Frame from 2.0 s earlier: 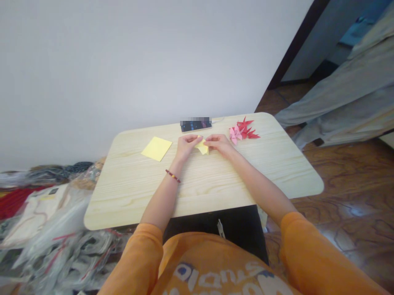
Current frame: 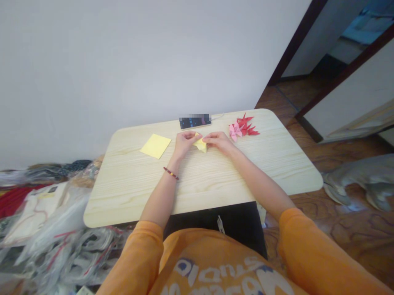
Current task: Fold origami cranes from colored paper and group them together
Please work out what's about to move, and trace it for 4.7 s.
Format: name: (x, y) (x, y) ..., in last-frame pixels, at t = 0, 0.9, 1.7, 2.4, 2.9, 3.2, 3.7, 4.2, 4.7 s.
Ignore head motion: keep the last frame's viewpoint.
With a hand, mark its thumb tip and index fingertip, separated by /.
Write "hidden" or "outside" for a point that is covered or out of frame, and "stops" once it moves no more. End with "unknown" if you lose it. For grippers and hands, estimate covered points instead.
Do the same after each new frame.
folded yellow origami paper: (201, 143) (201, 145) (201, 147) (199, 141) (204, 142) (204, 141) (207, 139) stops
right hand: (203, 141)/(204, 140) (202, 143)/(204, 143) (202, 144)/(205, 146) (203, 138)/(204, 141) (206, 135)/(208, 132) (208, 130)/(209, 129) (206, 133)/(209, 133) stops

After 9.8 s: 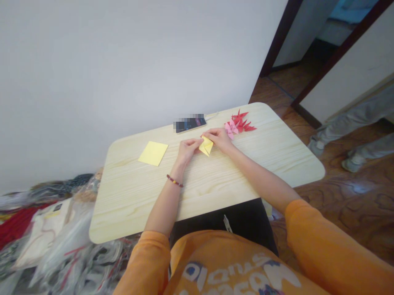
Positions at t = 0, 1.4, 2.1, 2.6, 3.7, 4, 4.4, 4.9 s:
folded yellow origami paper: (206, 145) (207, 142) (204, 144) (202, 142) (203, 143) (203, 140) (204, 140) (202, 134)
left hand: (205, 139)/(203, 142) (205, 140)/(206, 142) (201, 139)/(195, 131) (199, 137)/(193, 131) (201, 137)/(196, 134) (199, 136)/(194, 132) (201, 136)/(197, 135) (196, 135)/(194, 136)

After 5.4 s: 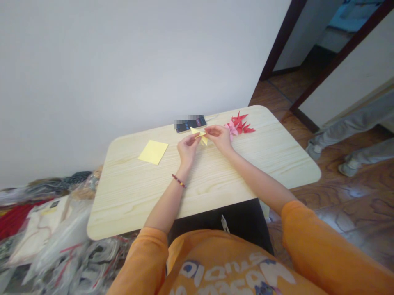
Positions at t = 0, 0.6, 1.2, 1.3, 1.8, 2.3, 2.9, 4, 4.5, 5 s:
left hand: (202, 137)/(200, 134) (200, 137)/(199, 133) (202, 136)/(201, 134) (199, 134)/(199, 135) (202, 138)/(201, 136) (201, 137)/(198, 135) (201, 137)/(198, 135) (199, 138)/(192, 133) stops
right hand: (202, 134)/(205, 130) (204, 133)/(204, 126) (205, 134)/(204, 129) (203, 132)/(202, 130) (202, 135)/(203, 133) (201, 135)/(203, 134) (202, 136)/(202, 134) (198, 142)/(201, 138) (198, 143)/(200, 145) (197, 144)/(200, 145)

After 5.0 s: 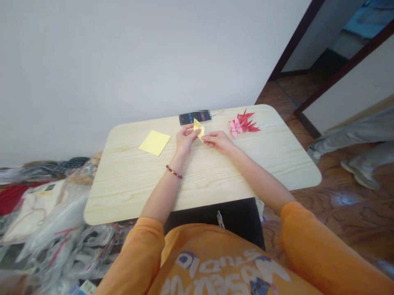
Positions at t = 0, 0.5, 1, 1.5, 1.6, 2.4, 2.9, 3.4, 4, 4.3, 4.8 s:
folded yellow origami paper: (199, 130) (199, 132) (199, 132) (195, 131) (195, 131) (205, 141) (207, 145) (207, 146) stops
left hand: (201, 130)/(196, 126) (203, 130)/(199, 129) (202, 130)/(199, 130) (200, 129)/(195, 129) (200, 129)/(196, 129) (211, 142)/(204, 136) (212, 147)/(204, 138) (211, 149)/(204, 141) stops
right hand: (200, 139)/(202, 140) (200, 139)/(202, 142) (200, 139)/(202, 142) (199, 135)/(203, 141) (199, 136)/(203, 141) (204, 137)/(206, 135) (204, 136)/(209, 136) (206, 130)/(211, 135) (206, 136)/(211, 138) stops

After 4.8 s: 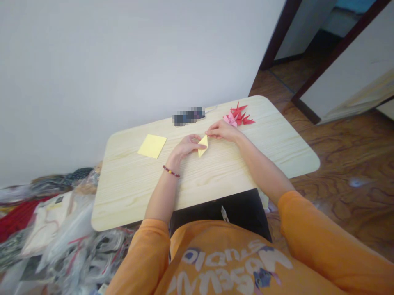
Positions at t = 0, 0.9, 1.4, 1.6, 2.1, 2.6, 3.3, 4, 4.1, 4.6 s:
folded yellow origami paper: (203, 146) (202, 139) (197, 135) (196, 135) (201, 134) (205, 129) (203, 133) stops
left hand: (208, 148)/(201, 140) (206, 142)/(197, 136) (200, 131)/(197, 129) (199, 130)/(196, 129) (199, 132)/(197, 132) (196, 133)/(194, 131) (200, 133)/(199, 133) (198, 128)/(199, 129) (196, 126)/(197, 129) (201, 133)/(199, 132)
right hand: (203, 135)/(208, 136) (207, 122)/(209, 128) (199, 132)/(203, 134) (199, 133)/(202, 134) (200, 132)/(202, 132) (205, 125)/(209, 125) (201, 132)/(204, 132) stops

